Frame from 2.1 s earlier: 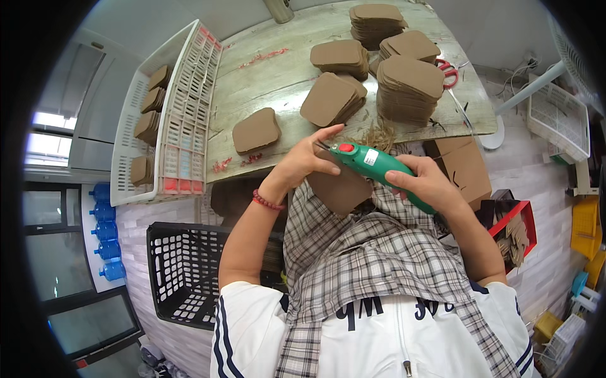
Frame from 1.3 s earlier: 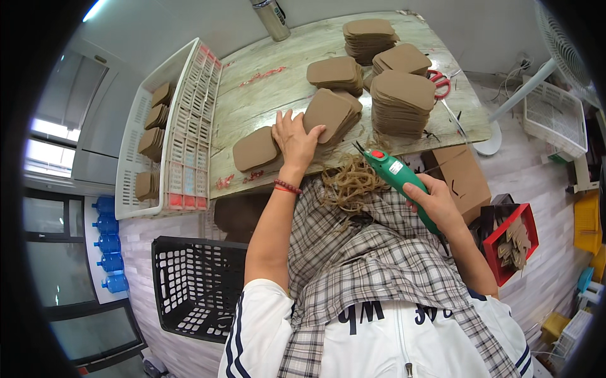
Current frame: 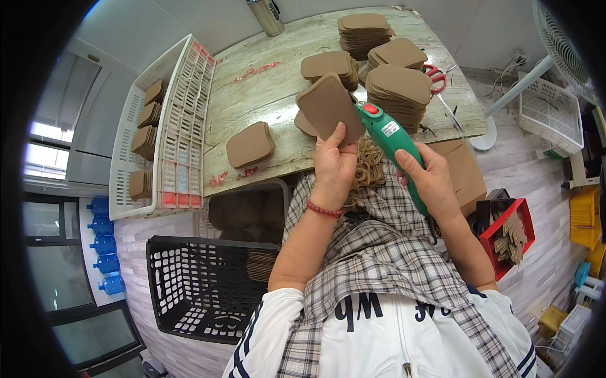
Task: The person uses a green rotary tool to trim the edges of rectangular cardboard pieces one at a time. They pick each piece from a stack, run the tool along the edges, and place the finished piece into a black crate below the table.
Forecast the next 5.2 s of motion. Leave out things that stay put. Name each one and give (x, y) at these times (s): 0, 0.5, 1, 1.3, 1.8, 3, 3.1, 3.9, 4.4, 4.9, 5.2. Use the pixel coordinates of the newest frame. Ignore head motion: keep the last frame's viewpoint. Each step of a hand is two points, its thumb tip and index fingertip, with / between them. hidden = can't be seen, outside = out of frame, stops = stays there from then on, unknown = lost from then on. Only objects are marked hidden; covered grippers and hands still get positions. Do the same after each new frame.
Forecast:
green electric cutter: (396, 142) (406, 144) (403, 165) (396, 162) (394, 175) (379, 174) (380, 175) (396, 166) (392, 155) (397, 143) (404, 140)
brown cardboard piece: (331, 112) (332, 127) (333, 150) (341, 163) (312, 167) (239, 144) (240, 145) (246, 143) stops
brown cardboard piece: hidden hidden (320, 110) (320, 110) (320, 110) (320, 110) (320, 110) (309, 107) (307, 105) (334, 117) (335, 127)
left hand: (340, 123)/(329, 110) (336, 142)/(329, 126) (327, 164)/(328, 141) (332, 174)/(335, 153) (300, 156)/(300, 150) (228, 140)/(223, 132) (229, 139)/(222, 132) (310, 116)/(300, 111) (312, 114)/(307, 103) (342, 129)/(332, 115) (341, 139)/(333, 123)
right hand: (398, 153)/(397, 155) (410, 154)/(406, 158) (413, 178)/(411, 174) (404, 176)/(403, 174) (406, 183)/(404, 188) (386, 185)/(386, 186) (388, 185)/(388, 186) (400, 176)/(399, 179) (396, 168)/(395, 168) (399, 156)/(397, 156) (408, 153)/(403, 156)

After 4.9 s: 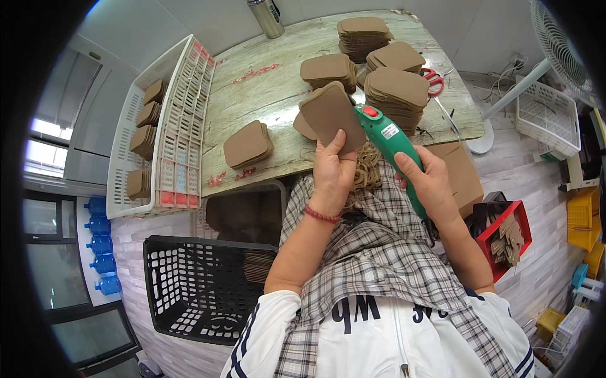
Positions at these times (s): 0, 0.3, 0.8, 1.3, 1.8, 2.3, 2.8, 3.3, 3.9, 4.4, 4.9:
green electric cutter: (395, 144) (402, 141) (402, 166) (396, 167) (392, 176) (388, 180) (377, 166) (396, 169) (396, 164) (393, 156) (396, 142)
brown cardboard piece: (333, 118) (334, 128) (330, 149) (335, 170) (309, 169) (328, 179) (324, 178) (246, 142) stops
brown cardboard piece: hidden hidden (320, 113) (320, 113) (320, 113) (320, 113) (320, 113) (320, 113) (310, 106) (312, 102) (334, 112)
left hand: (340, 130)/(331, 116) (340, 141)/(332, 125) (323, 160)/(324, 140) (326, 174)/(328, 158) (296, 155)/(299, 151) (320, 166)/(323, 160) (310, 159)/(313, 144) (282, 123)/(264, 105) (313, 115)/(303, 112) (318, 113)/(311, 102) (342, 125)/(329, 110)
right hand: (397, 156)/(395, 157) (406, 153)/(401, 157) (410, 181)/(410, 174) (404, 178)/(401, 180) (404, 183)/(401, 189) (397, 188)/(397, 191) (388, 175)/(386, 178) (403, 178)/(403, 185) (400, 175)/(399, 177) (396, 169)/(394, 168) (398, 155)/(396, 156)

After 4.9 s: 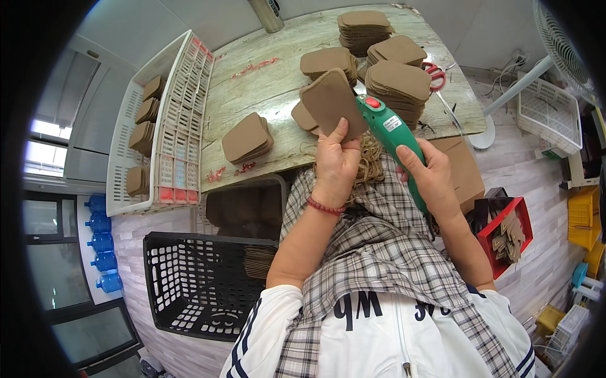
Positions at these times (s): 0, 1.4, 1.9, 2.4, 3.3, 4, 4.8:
green electric cutter: (398, 136) (410, 155) (400, 160) (395, 175) (371, 174) (392, 167) (394, 153)
brown cardboard piece: (334, 106) (332, 132) (343, 160) (313, 169) (328, 193) (242, 136) (242, 136)
left hand: (342, 118)/(330, 104) (324, 144)/(323, 125) (332, 171)/(336, 152) (304, 160)/(303, 151) (326, 176)/(330, 166) (303, 115)/(288, 93) (315, 114)/(302, 102)
right hand: (400, 149)/(398, 150) (418, 166)/(415, 168) (407, 173)/(404, 173) (406, 183)/(404, 186) (380, 183)/(382, 184) (398, 176)/(397, 180) (397, 166)/(395, 165)

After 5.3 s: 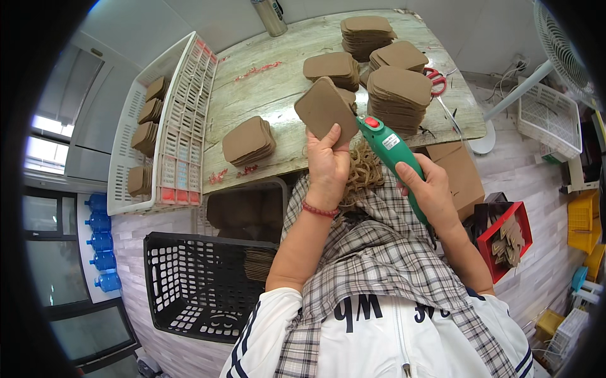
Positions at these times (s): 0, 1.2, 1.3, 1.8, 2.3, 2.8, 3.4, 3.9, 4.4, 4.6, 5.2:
green electric cutter: (396, 153) (409, 166) (408, 169) (398, 169) (399, 173) (390, 183) (378, 181) (393, 172) (394, 170) (395, 167) (396, 157)
brown cardboard piece: (327, 113) (329, 145) (329, 148) (342, 163) (319, 164) (324, 178) (335, 195) (246, 135) stops
brown cardboard piece: hidden (330, 114) (330, 114) (330, 114) (330, 114) (330, 114) (330, 114) (330, 114) (330, 114) (331, 111) (311, 105)
left hand: (336, 125)/(323, 109) (322, 158)/(323, 132) (321, 161)/(324, 135) (334, 175)/(339, 151) (312, 159)/(308, 151) (319, 164)/(316, 159) (336, 186)/(342, 158) (256, 121)/(238, 108) (332, 129)/(304, 114) (334, 129)/(309, 118) (316, 115)/(308, 105)
right hand: (399, 165)/(397, 165) (418, 177)/(415, 178) (417, 179)/(414, 181) (406, 181)/(405, 179) (408, 182)/(405, 187) (400, 192)/(399, 193) (387, 189)/(385, 191) (399, 181)/(397, 186) (400, 180)/(399, 185) unknown

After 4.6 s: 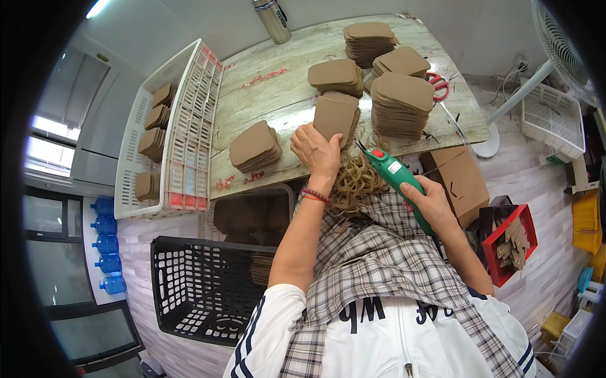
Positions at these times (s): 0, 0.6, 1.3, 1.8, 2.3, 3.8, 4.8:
green electric cutter: (398, 173) (399, 163) (401, 147) (411, 155) (408, 172) (405, 186) (393, 169)
brown cardboard piece: (333, 120) (314, 115) (345, 126) (343, 138) (345, 155) (330, 174) (344, 184)
left hand: (338, 136)/(313, 125) (320, 123)/(312, 113) (351, 138)/(343, 124) (344, 149)/(340, 134) (337, 166)/(340, 147) (320, 159)/(317, 152) (336, 168)/(336, 149)

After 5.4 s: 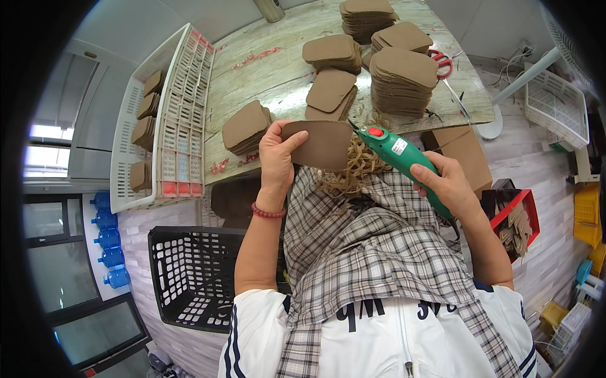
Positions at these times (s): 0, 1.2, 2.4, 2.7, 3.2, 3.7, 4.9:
green electric cutter: (404, 156) (395, 154) (396, 144) (395, 142) (407, 124) (419, 144) (406, 161)
brown cardboard piece: (317, 145) (247, 126) (241, 124) stops
brown cardboard piece: (330, 91) (330, 91) (304, 88) (312, 91) (348, 105) (339, 117) (319, 152)
left hand: (304, 131)/(298, 124) (240, 120)/(236, 113) (312, 99)/(303, 89) (321, 101)/(312, 89) (354, 118)/(345, 102) (335, 128)/(333, 110) (311, 142)/(309, 136)
right hand: (413, 168)/(410, 169) (402, 165)/(400, 170) (400, 157)/(399, 153) (398, 156)/(398, 151) (410, 138)/(407, 137) (426, 156)/(421, 155) (417, 170)/(412, 174)

